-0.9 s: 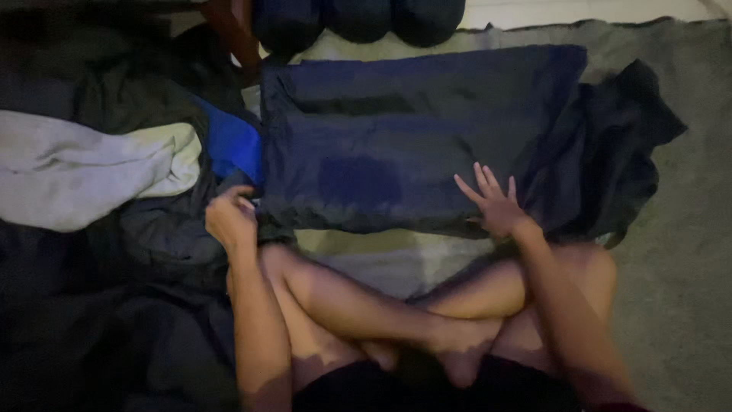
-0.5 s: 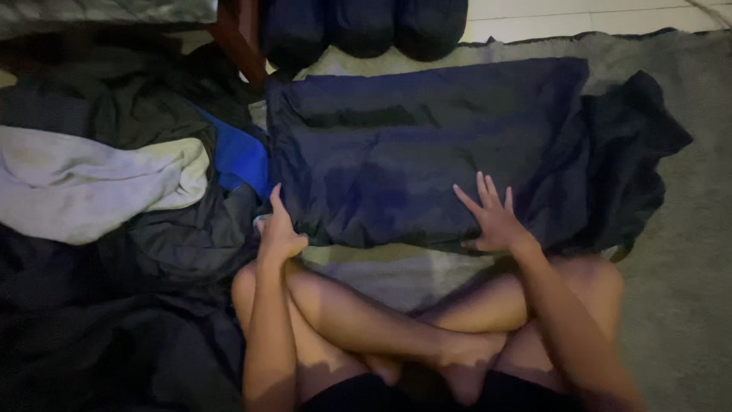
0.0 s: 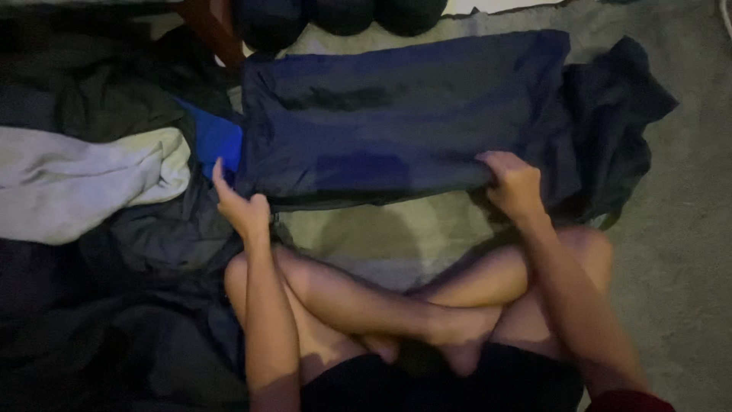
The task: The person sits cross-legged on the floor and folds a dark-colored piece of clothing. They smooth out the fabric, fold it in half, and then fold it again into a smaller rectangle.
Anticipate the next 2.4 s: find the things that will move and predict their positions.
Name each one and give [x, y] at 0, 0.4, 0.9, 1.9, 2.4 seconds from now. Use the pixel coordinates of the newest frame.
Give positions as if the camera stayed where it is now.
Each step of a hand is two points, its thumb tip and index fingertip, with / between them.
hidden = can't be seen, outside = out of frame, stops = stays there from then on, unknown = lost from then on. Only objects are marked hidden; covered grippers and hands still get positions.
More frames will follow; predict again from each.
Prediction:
dark navy garment: [406, 124] [400, 127] [402, 115] [382, 2] [395, 118]
left hand: [252, 204]/[217, 156] [321, 234]/[330, 169] [298, 200]/[312, 175] unknown
right hand: [487, 196]/[478, 162] [493, 212]/[480, 179] [526, 177]/[514, 159] outside [523, 170]/[513, 171]

